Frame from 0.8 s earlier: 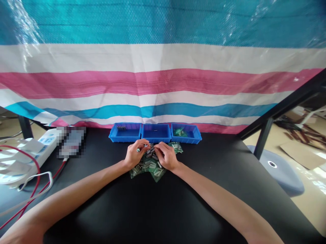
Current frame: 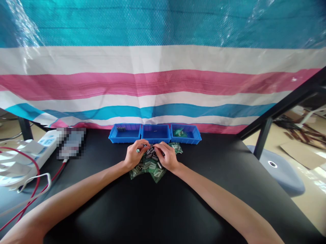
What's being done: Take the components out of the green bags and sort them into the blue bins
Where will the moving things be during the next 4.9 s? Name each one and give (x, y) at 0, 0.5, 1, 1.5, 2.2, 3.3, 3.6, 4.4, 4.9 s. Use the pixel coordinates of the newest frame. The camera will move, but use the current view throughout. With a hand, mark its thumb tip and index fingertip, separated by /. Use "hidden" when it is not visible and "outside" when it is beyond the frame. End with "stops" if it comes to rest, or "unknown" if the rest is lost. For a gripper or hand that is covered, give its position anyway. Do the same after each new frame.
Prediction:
right hand: (156, 149)/(153, 147) (156, 149)/(152, 148) (156, 149)/(153, 152) (157, 150)/(154, 153) (156, 150)/(153, 154) (157, 151)/(153, 153) (157, 151)/(153, 153) (157, 148)/(154, 150) (157, 149)/(153, 149)

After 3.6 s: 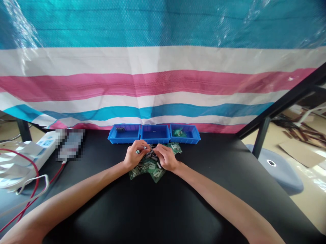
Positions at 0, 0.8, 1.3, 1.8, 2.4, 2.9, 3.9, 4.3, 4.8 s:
left hand: (150, 149)/(147, 147) (149, 148)/(146, 144) (149, 148)/(146, 144) (149, 149)/(146, 144) (149, 149)/(147, 145) (149, 148)/(146, 144) (147, 149)/(145, 145) (144, 151)/(146, 145) (143, 151)/(146, 146)

